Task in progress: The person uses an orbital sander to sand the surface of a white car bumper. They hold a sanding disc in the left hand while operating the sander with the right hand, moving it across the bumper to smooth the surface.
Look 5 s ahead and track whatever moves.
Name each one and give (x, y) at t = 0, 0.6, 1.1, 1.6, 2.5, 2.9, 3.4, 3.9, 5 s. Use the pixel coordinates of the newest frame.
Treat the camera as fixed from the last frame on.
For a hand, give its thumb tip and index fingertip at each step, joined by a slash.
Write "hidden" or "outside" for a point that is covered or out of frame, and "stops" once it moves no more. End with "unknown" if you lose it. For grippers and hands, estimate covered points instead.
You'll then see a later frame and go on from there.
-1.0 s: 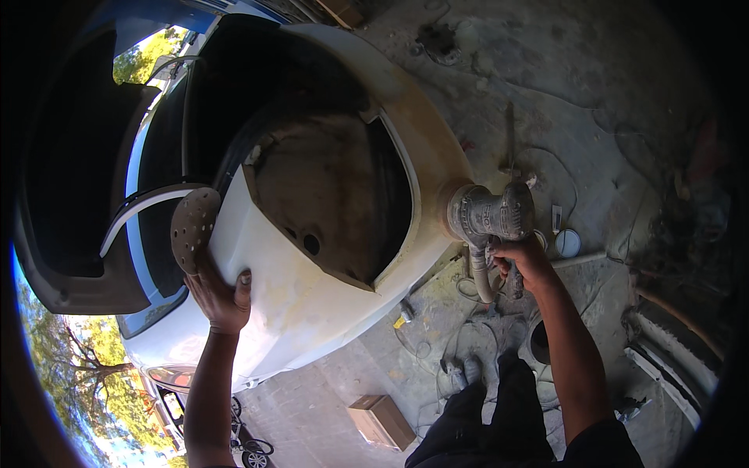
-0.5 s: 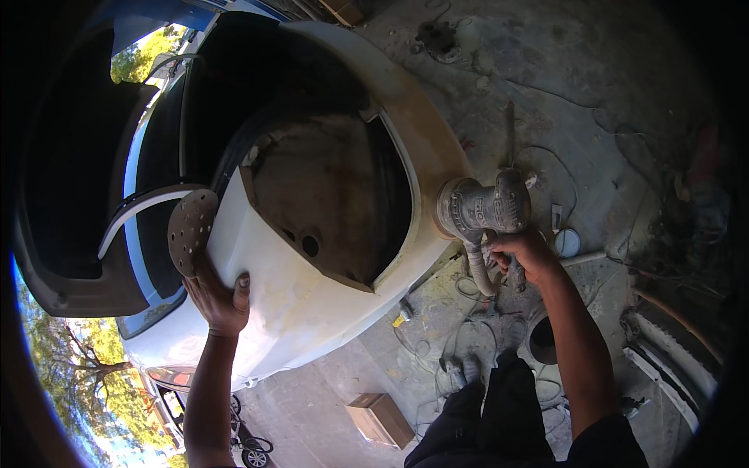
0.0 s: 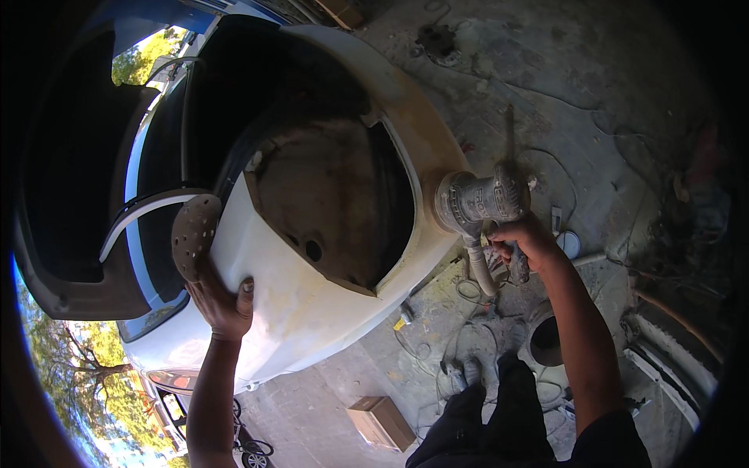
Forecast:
dusty gray orbital sander: (480, 200) (483, 194) (487, 184) (491, 203) (483, 185) (487, 183) (490, 208) (479, 244) (484, 230)
right hand: (493, 235)/(491, 231) (494, 225)/(495, 224) (498, 213)/(497, 214) (502, 235)/(501, 235) (501, 213)/(499, 214) (502, 212)/(502, 211) (502, 242)/(499, 240) (478, 283)/(480, 275) (485, 266)/(486, 262)

